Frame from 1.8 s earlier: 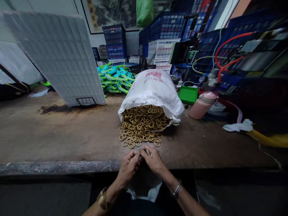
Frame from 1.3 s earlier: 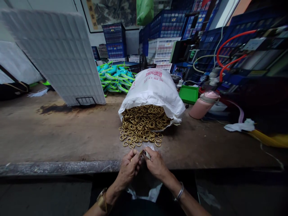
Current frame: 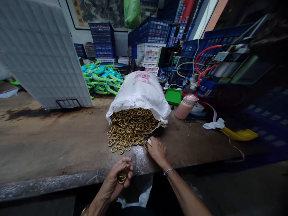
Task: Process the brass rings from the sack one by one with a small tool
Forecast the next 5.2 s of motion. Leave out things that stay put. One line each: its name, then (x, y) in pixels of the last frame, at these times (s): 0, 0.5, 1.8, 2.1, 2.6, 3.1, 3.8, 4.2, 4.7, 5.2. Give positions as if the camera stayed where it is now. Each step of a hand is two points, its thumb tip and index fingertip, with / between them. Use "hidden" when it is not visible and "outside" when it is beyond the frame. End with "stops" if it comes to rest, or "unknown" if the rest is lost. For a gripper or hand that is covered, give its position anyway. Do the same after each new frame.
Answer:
small white-handled blade tool: (149, 142) (137, 156) (134, 160) (132, 161) (150, 144) (147, 145) (136, 152) (135, 154) (134, 155) (131, 162)
brass ring: (146, 145) (129, 156) (125, 161) (124, 164) hidden hidden hidden hidden hidden hidden
brass ring: hidden (145, 145) (145, 145) (145, 145) (145, 145) (145, 150) (126, 156) (123, 160) (124, 162) (124, 164)
left hand: (126, 163)/(129, 161) (126, 157)/(127, 156) (125, 160)/(125, 164) (126, 161)/(125, 167) (124, 159)/(127, 166) (125, 161)/(127, 161) (124, 159)/(126, 157) (123, 159)/(124, 161) (124, 161)/(125, 165) (125, 160)/(125, 165)
right hand: (149, 142)/(150, 143) (132, 154)/(130, 156) (130, 159)/(131, 165) (131, 163)/(130, 168) (148, 145)/(149, 144) (147, 147)/(147, 145) (129, 152)/(129, 152) (127, 157)/(127, 160) (127, 156)/(128, 161) (133, 164)/(129, 165)

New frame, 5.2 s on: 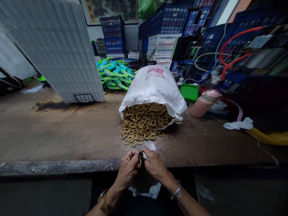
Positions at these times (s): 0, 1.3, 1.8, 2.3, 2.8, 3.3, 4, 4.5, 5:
small white-handled blade tool: (144, 155) (145, 157) (164, 134) (163, 136) (148, 154) (148, 154) (143, 158) (146, 144) (142, 144)
handful of brass rings: (139, 163) (139, 168) (140, 184) hidden hidden hidden hidden hidden hidden
brass ring: (161, 134) (161, 134) (161, 136) (161, 138) (145, 155) (140, 156) (137, 158) (140, 159) (128, 160)
left hand: (139, 153)/(138, 157) (140, 158)/(139, 163) (144, 175)/(144, 179) (143, 175)/(144, 175) (144, 156)/(143, 155) (142, 157)/(141, 162) (140, 155)/(139, 159) (139, 159)/(141, 164) (131, 152)/(133, 155)
right hand: (145, 158)/(142, 158) (148, 160)/(143, 160) (164, 136)/(165, 134) (163, 138)/(162, 136) (147, 155)/(146, 154) (142, 153)/(144, 157) (146, 161)/(142, 160) (151, 148)/(146, 145) (147, 146)/(143, 144)

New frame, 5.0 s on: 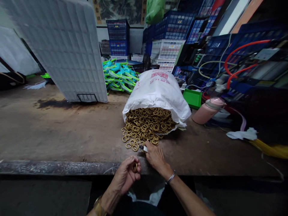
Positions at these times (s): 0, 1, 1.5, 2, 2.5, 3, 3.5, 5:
small white-handled blade tool: (144, 148) (149, 146) (148, 150) (147, 149) (147, 153) (144, 157) (144, 158) (142, 144)
brass ring: (135, 167) (131, 160) hidden hidden hidden hidden hidden hidden
brass ring: hidden (144, 153) (140, 151) (139, 152) (141, 154) (140, 157) (140, 158) hidden
left hand: (134, 157)/(136, 160) (135, 151)/(136, 153) (138, 147)/(138, 150) (139, 151)/(140, 159) (141, 154)/(140, 159) (143, 155)/(141, 161) (142, 157)/(140, 162) (132, 161)/(132, 166)
right hand: (149, 151)/(145, 149) (149, 147)/(148, 147) (143, 149)/(143, 150) (141, 148)/(143, 152) (146, 153)/(144, 155) (149, 161)/(143, 158) (150, 163)/(143, 160) (143, 146)/(143, 144)

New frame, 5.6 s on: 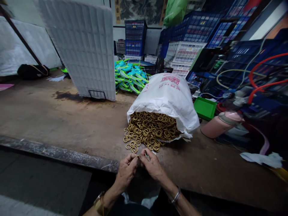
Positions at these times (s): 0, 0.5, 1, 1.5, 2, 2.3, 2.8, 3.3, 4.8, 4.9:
small white-handled blade tool: (147, 156) (148, 156) (142, 165) (152, 155) (143, 154) (146, 156) (140, 158) (146, 163) (140, 166) (140, 166)
brass ring: (139, 157) (141, 158) (139, 164) (134, 167) hidden hidden hidden hidden hidden hidden
brass ring: hidden hidden (140, 158) (140, 158) (140, 158) (140, 158) (139, 161) (138, 163) (134, 164) (133, 164)
small bunch of brass rings: hidden hidden hidden (128, 180) (126, 169) (127, 169) (123, 173) hidden hidden hidden
left hand: (139, 158)/(139, 162) (141, 160)/(139, 166) (141, 165)/(138, 169) (134, 166)/(135, 174) (131, 160)/(131, 161) (133, 158)/(131, 161) (130, 160)/(129, 161) (137, 165)/(136, 168) (134, 162)/(132, 165) (134, 162)/(132, 166)
right hand: (140, 154)/(142, 159) (143, 155)/(144, 160) (144, 168)/(139, 167) (152, 157)/(149, 154) (145, 157)/(144, 155) (148, 158)/(145, 155) (141, 160)/(141, 157) (139, 160)/(140, 164) (139, 167)/(136, 168) (139, 168)/(135, 168)

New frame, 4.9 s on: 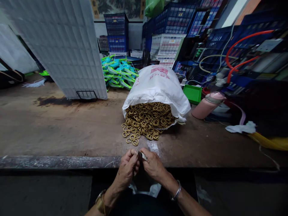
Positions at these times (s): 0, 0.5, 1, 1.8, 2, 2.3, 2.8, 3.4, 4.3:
small white-handled blade tool: (143, 156) (141, 157) (142, 155) (136, 142) (140, 141) (143, 143) (145, 146) (144, 151) (141, 142)
brass ring: hidden hidden hidden hidden (135, 142) (136, 151) (137, 153) (137, 153) (130, 153)
left hand: (137, 153)/(136, 157) (137, 153)/(136, 158) (137, 154)/(136, 160) (127, 152)/(129, 153) (128, 150)/(128, 153) (134, 150)/(134, 146) (135, 153)/(138, 153) (135, 151)/(134, 157) (129, 152)/(132, 159)
right hand: (143, 158)/(139, 159) (143, 159)/(139, 159) (141, 158)/(139, 160) (139, 143)/(137, 143) (138, 143)/(138, 144) (136, 150)/(138, 150) (138, 147)/(139, 153) (140, 151)/(140, 155) (142, 144)/(141, 142)

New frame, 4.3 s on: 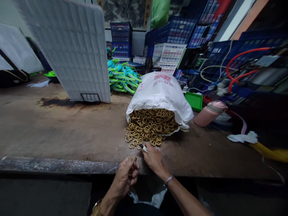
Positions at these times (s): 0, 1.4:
small white-handled blade tool: (144, 148) (147, 152)
brass ring: (139, 147) (140, 157)
left hand: (134, 158)/(136, 166) (140, 157)/(141, 161)
right hand: (145, 150)/(144, 148) (141, 152)/(143, 159)

